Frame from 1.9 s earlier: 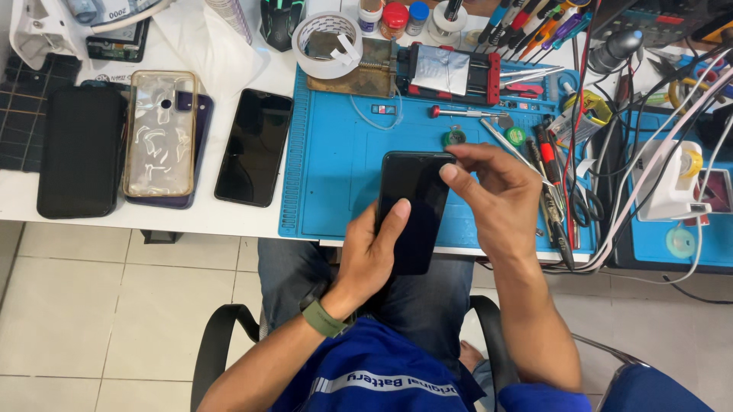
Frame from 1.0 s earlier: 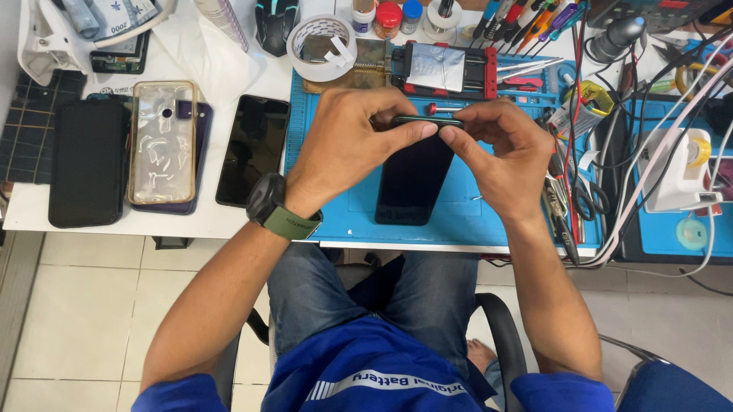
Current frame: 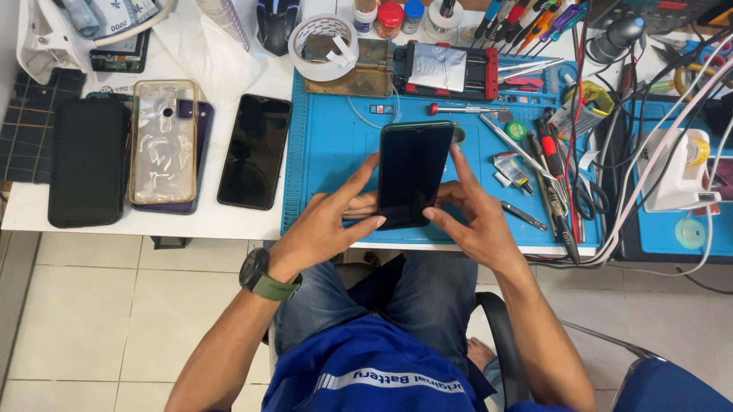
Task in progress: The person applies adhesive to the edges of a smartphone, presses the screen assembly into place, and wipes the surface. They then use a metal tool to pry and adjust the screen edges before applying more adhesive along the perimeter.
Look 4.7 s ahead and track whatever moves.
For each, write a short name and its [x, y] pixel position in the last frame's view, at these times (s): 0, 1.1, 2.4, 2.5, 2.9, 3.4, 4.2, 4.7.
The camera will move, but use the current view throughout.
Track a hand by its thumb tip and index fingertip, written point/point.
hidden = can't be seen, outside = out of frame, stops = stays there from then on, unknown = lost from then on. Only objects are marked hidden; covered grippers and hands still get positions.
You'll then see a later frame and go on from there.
black smartphone with green frame: [412, 174] [417, 202] [433, 226] [436, 226] [422, 220] [410, 206] [401, 193] [423, 181]
left hand: [382, 231]/[381, 158] [414, 199]/[419, 222] [453, 224]/[459, 234] [450, 225]/[457, 235] [438, 218]/[450, 219] [393, 186]/[421, 188] [384, 184]/[400, 168] [422, 187]/[403, 144]
right hand: [430, 219]/[458, 153] [414, 205]/[467, 154] [436, 172]/[459, 163] [424, 170]/[460, 166] [430, 162]/[445, 162] [409, 185]/[456, 132] [395, 227]/[453, 154] [457, 160]/[465, 129]

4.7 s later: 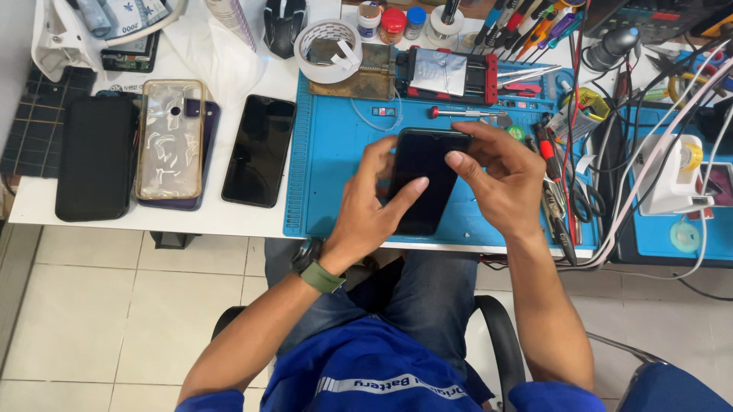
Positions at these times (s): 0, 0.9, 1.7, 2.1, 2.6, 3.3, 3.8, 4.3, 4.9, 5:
black smartphone with green frame: [424, 181] [416, 181] [419, 183] [415, 177] [417, 181] [436, 206] [427, 207] [376, 159] [441, 218] [440, 216]
left hand: [423, 186]/[405, 144] [406, 149]/[420, 141] [414, 159]/[372, 94] [399, 192]/[370, 115] [396, 250]/[399, 172] [426, 213]/[442, 211] [413, 205]/[432, 206] [371, 164]/[388, 133] [445, 228]/[452, 237] [437, 231]/[441, 239]
right hand: [457, 162]/[465, 131] [447, 157]/[456, 134] [454, 165]/[462, 141] [431, 215]/[447, 169] [429, 235]/[431, 187] [435, 191]/[508, 140] [423, 187]/[499, 137] [424, 214]/[438, 205] [431, 166]/[471, 152] [423, 161]/[477, 156]

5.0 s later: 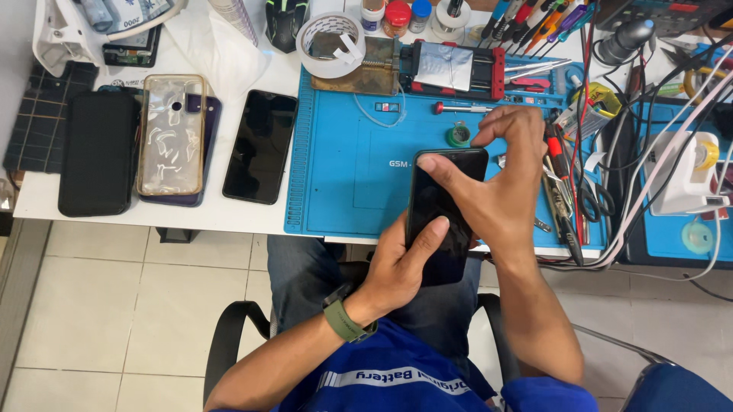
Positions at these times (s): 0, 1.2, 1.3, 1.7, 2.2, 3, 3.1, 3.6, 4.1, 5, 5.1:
black smartphone with green frame: [443, 215] [375, 154] [381, 156] [434, 202] [406, 178] [425, 175] [427, 175] stops
left hand: [440, 230]/[444, 238] [335, 160]/[393, 129] [338, 161]/[401, 132] [384, 188]/[458, 192] [357, 170]/[440, 173] [436, 154]/[409, 118] [435, 141]/[420, 124] [436, 138]/[418, 96] [422, 138]/[406, 89] [404, 236]/[396, 181] [408, 242]/[397, 177]
right hand: [427, 159]/[482, 153] [410, 211]/[430, 202] [432, 198]/[429, 212] [405, 209]/[430, 133] [386, 208]/[457, 121] [465, 134]/[463, 115] [469, 134]/[463, 117] [471, 138]/[469, 120] [466, 141]/[467, 126] [433, 233]/[446, 187] [432, 241]/[447, 189]

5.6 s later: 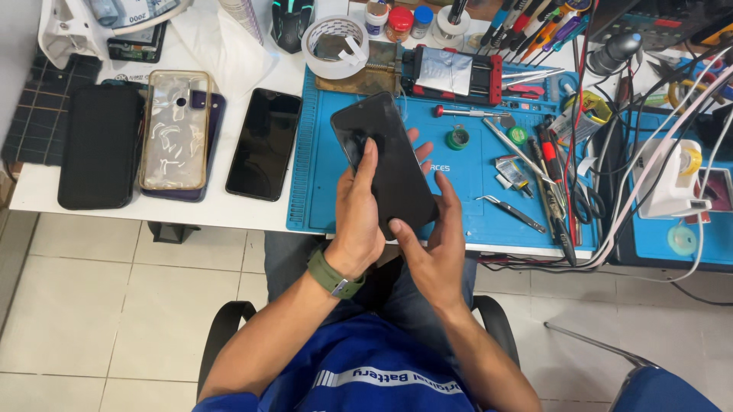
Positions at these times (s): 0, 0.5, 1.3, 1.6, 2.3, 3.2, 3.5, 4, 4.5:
black smartphone with green frame: [385, 165] [413, 208] [361, 166] [364, 169] [439, 204] [446, 208] [413, 188] [426, 231] [435, 239]
left hand: [376, 145]/[404, 137] [422, 190]/[450, 210] [398, 165]/[386, 155] [373, 152]/[381, 164] [403, 202]/[391, 169] [380, 177]/[389, 159] [412, 190]/[398, 149] [431, 229]/[429, 196] [438, 238]/[440, 205]
right hand: [394, 229]/[444, 180] [416, 197]/[473, 178] [427, 220]/[435, 217] [424, 225]/[436, 221] [490, 218]/[511, 203] [503, 215]/[520, 197] [442, 241]/[461, 232] [460, 202]/[476, 178] [438, 209]/[456, 167]

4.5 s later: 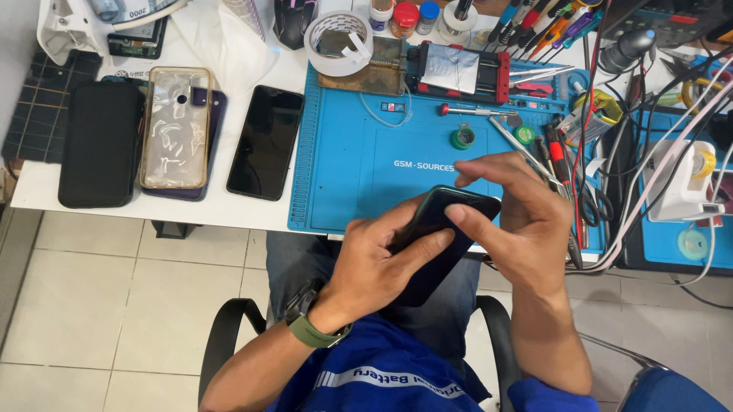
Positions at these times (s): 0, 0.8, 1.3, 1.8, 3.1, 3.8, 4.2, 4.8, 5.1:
black smartphone with green frame: [441, 244] [458, 186] [410, 198] [413, 206] stops
yellow adhesive tube: [593, 117] [593, 117] [593, 117] [593, 117] [429, 230] [431, 237] [442, 235] [433, 240] [429, 243]
small white tube cap: hidden hidden hidden hidden [398, 276] [397, 275] [403, 260] [397, 271] [391, 267]
left hand: [444, 244]/[446, 210] [393, 218]/[382, 189] [379, 187]/[376, 169] [383, 200]/[355, 191] [410, 259]/[403, 238] [411, 261]/[408, 241] [422, 272]/[412, 234] [411, 279]/[404, 268] [402, 278]/[402, 265]
right hand: [444, 214]/[464, 171] [550, 162]/[554, 149] [471, 197]/[472, 191] [586, 137]/[580, 132] [449, 209]/[456, 196] [426, 254]/[432, 215] [447, 235]/[466, 212] [434, 246]/[470, 211] [441, 271]/[467, 218]

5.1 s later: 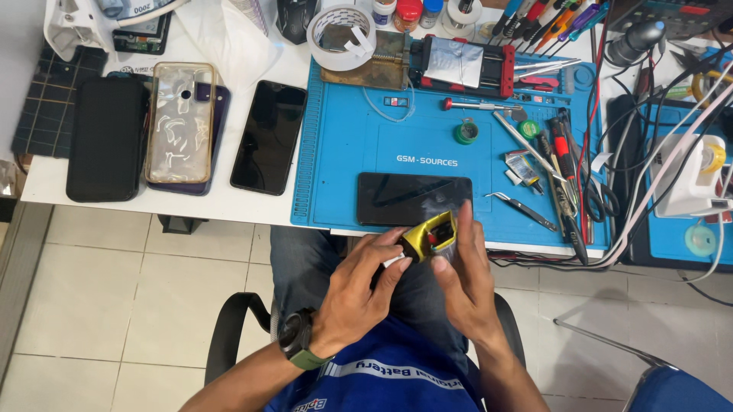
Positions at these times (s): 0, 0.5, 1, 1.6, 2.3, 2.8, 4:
black smartphone with green frame: [413, 199] [413, 199] [413, 199] [413, 199] [413, 199] [414, 201] [443, 202]
yellow adhesive tube: [431, 236] [438, 263] [518, 217] [484, 206] [526, 169] [521, 170] [420, 231]
small white tube cap: [393, 261] [430, 239] [465, 219] [435, 208] [389, 150] [354, 106] [354, 106]
left hand: [403, 272]/[404, 258] [396, 243]/[393, 256] [443, 244]/[440, 218] [426, 229]/[424, 203] [368, 146]/[361, 162] [386, 226]/[365, 179] [408, 213]/[403, 189]
right hand: [443, 265]/[470, 212] [424, 285]/[449, 269] [508, 222]/[514, 210] [462, 216]/[476, 206] [525, 175]/[532, 163] [522, 171]/[533, 159] [406, 225]/[428, 211]

